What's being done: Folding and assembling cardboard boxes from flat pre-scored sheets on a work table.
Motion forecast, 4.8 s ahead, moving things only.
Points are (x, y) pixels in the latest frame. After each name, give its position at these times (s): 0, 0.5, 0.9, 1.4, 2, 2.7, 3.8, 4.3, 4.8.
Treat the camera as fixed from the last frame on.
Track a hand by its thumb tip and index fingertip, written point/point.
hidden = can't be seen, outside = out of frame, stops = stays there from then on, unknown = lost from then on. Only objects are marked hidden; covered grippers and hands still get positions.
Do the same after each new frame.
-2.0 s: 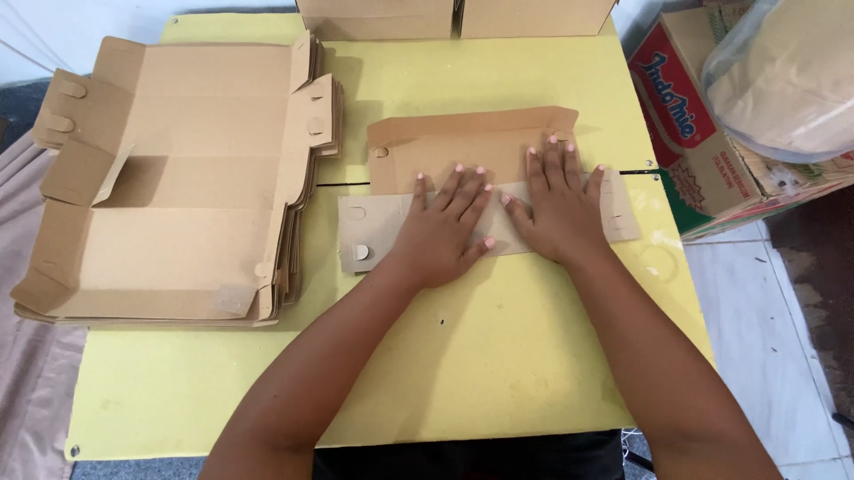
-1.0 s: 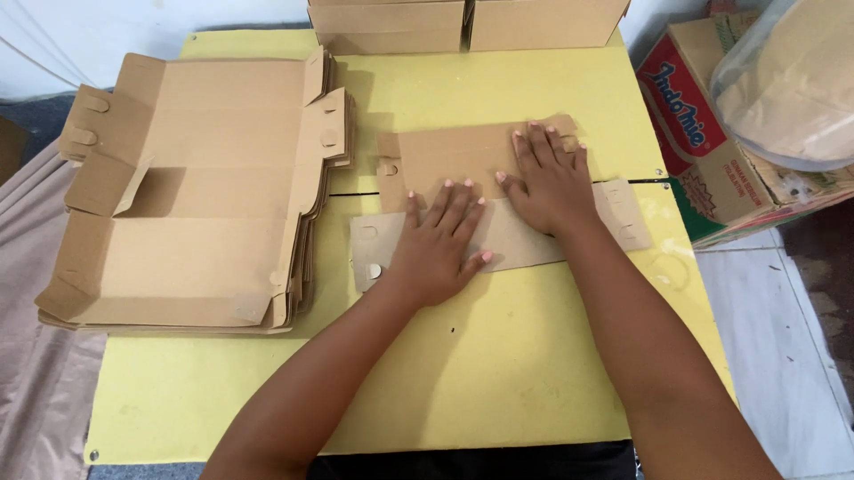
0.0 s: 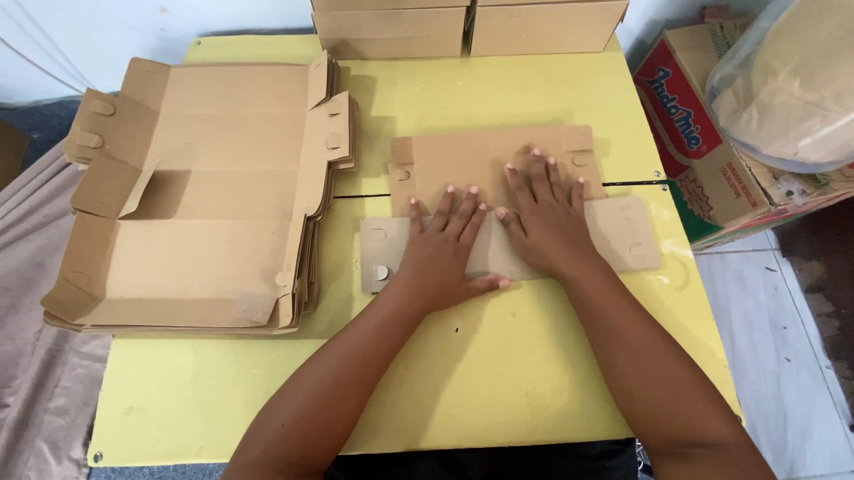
brown cardboard box blank: (502, 209) (534, 224) (521, 203) (525, 173) (501, 178) (506, 236) (511, 235) (517, 236) (530, 209)
left hand: (507, 287)/(487, 211) (508, 282)/(499, 216) (499, 234)/(463, 181) (526, 286)/(492, 204) (409, 235)/(422, 167) (370, 216)/(405, 178) (459, 198)/(466, 165) (506, 194)/(492, 148) (500, 222)/(497, 180)
right hand: (503, 209)/(511, 169) (587, 179)/(589, 170) (601, 177)/(598, 171) (596, 177)/(596, 167) (589, 196)/(599, 163) (603, 180)/(611, 159) (630, 180)/(628, 169) (632, 188)/(631, 174) (656, 163)/(652, 158)

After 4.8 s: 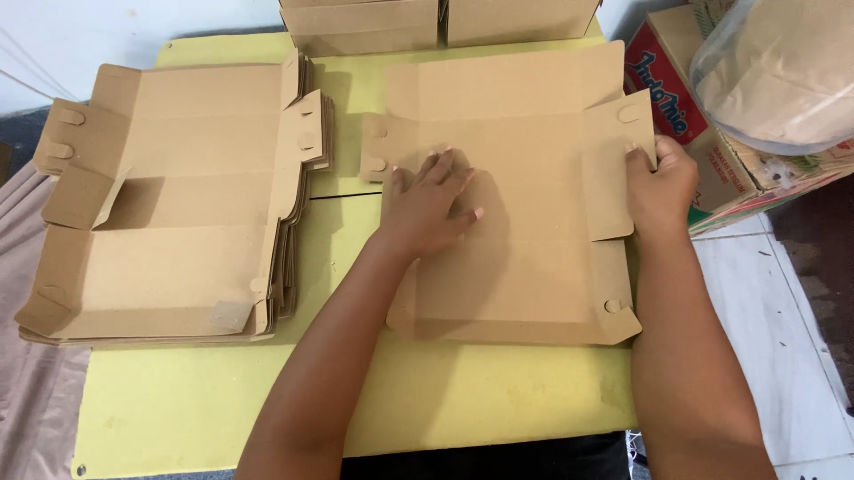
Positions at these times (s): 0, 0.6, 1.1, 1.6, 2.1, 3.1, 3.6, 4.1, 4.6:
brown cardboard box blank: (507, 200) (495, 202) (485, 203) (483, 205) (485, 210) (489, 215) (489, 200) (504, 181) (488, 185)
left hand: (475, 215)/(472, 172) (462, 228)/(463, 191) (423, 186)/(423, 158) (432, 222)/(438, 193) (424, 219)/(403, 177) (439, 224)/(454, 202) (436, 224)/(441, 184) (454, 244)/(447, 209) (455, 251)/(452, 231)
right hand: (635, 147)/(631, 142) (546, 188)/(548, 145) (517, 218)/(531, 167) (506, 222)/(522, 170) (525, 216)/(524, 173) (533, 204)/(524, 187) (531, 208)/(540, 185) (537, 213)/(545, 181) (502, 219)/(525, 184)

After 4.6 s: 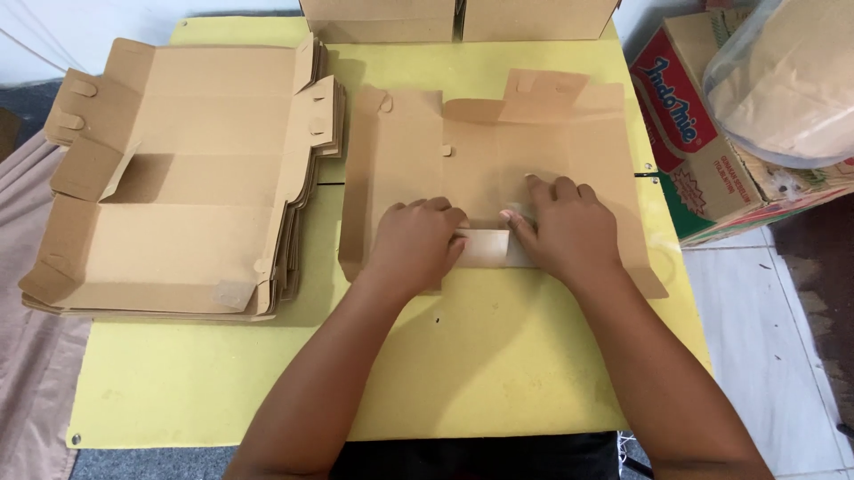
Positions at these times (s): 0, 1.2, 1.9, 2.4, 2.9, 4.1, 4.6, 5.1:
brown cardboard box blank: (496, 180) (494, 165) (507, 210) (501, 212) (492, 214) (494, 229) stops
left hand: (460, 244)/(458, 224) (529, 288)/(513, 223) (470, 215)/(479, 183) (433, 162)/(435, 125) (480, 205)/(467, 161) (463, 163)/(444, 123) (475, 147)/(447, 107) (476, 145)/(445, 105)
right hand: (509, 215)/(533, 182) (557, 203)/(561, 170) (543, 188)/(536, 160) (548, 183)/(529, 162) (507, 203)/(519, 158) (517, 160)/(532, 127) (514, 158)/(531, 124) (494, 158)/(527, 106)

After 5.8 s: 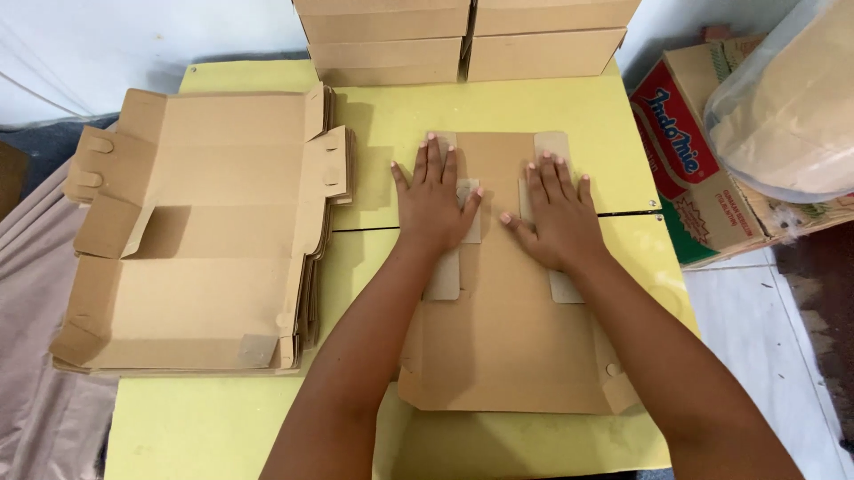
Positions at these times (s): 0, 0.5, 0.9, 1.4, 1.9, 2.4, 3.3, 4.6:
brown cardboard box blank: (507, 267) (499, 259) (489, 239) (491, 234) (483, 246) (480, 231) stops
left hand: (479, 188)/(451, 152) (486, 237)/(465, 191) (473, 212)/(457, 171) (456, 204)/(437, 152) (368, 264)/(377, 238) (460, 269)/(446, 224) (450, 297)/(422, 244) (454, 287)/(421, 240)
right hand: (502, 217)/(529, 167) (494, 208)/(518, 162) (504, 230)/(521, 181) (570, 209)/(560, 167) (646, 265)/(594, 230) (515, 270)/(516, 225) (515, 294)/(534, 241) (531, 257)/(534, 228)

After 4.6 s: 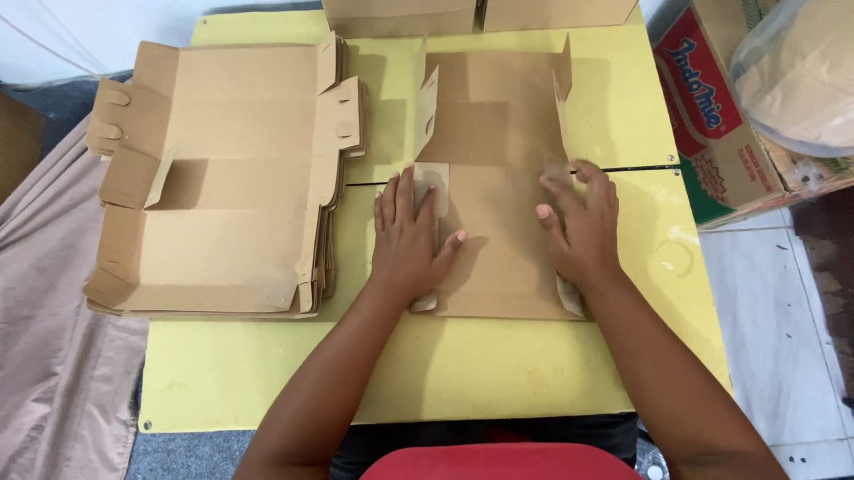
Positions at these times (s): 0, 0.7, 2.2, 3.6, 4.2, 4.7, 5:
brown cardboard box blank: (495, 183) (490, 193) (495, 229) (495, 214) (495, 195) (496, 193) (496, 179)
left hand: (464, 238)/(431, 193) (461, 215)/(431, 180) (467, 172)/(437, 133) (471, 238)/(454, 195) (478, 225)/(457, 182) (492, 258)/(460, 205) (486, 234)/(458, 187)
right hand: (540, 207)/(543, 180) (532, 191)/(541, 176) (532, 155)/(542, 122) (535, 155)/(538, 127) (502, 236)/(514, 185) (511, 229)/(526, 182) (501, 248)/(521, 198)

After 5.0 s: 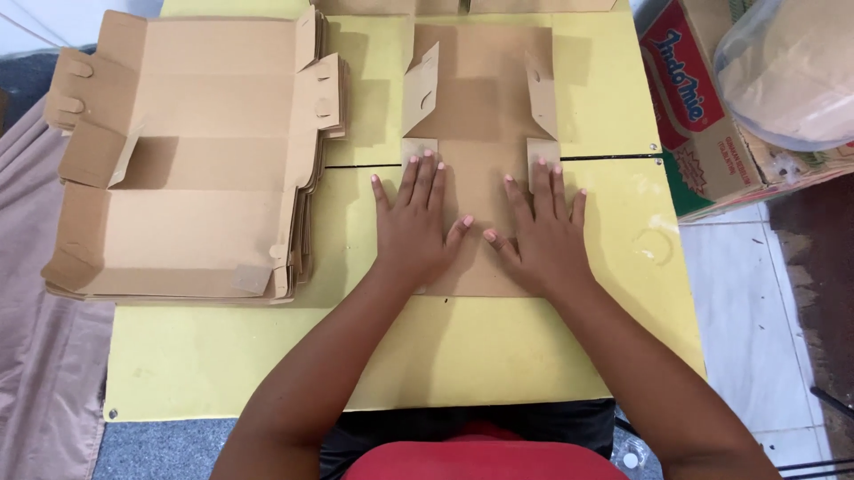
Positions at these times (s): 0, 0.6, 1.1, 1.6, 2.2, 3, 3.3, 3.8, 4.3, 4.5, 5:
brown cardboard box blank: (482, 160) (477, 160) (478, 182) (487, 222) (488, 230) (486, 191) (479, 183) (488, 168) (501, 156) (503, 150) (519, 141)
left hand: (471, 217)/(443, 168) (488, 253)/(460, 188) (453, 214)/(408, 159) (427, 175)/(416, 182) (427, 183)/(416, 142) (444, 232)/(421, 182) (444, 219)/(441, 186) (440, 284)/(462, 253) (426, 264)/(468, 249) (430, 280)/(470, 249) (448, 269)/(488, 251)
right hand: (485, 231)/(507, 181) (488, 231)/(508, 180) (487, 178)/(510, 134) (523, 152)/(526, 169) (513, 169)/(501, 124) (525, 145)/(544, 123) (548, 148)/(575, 132) (576, 152)/(621, 134) (625, 138)/(653, 124) (646, 133)/(660, 119) (653, 151)/(684, 115)

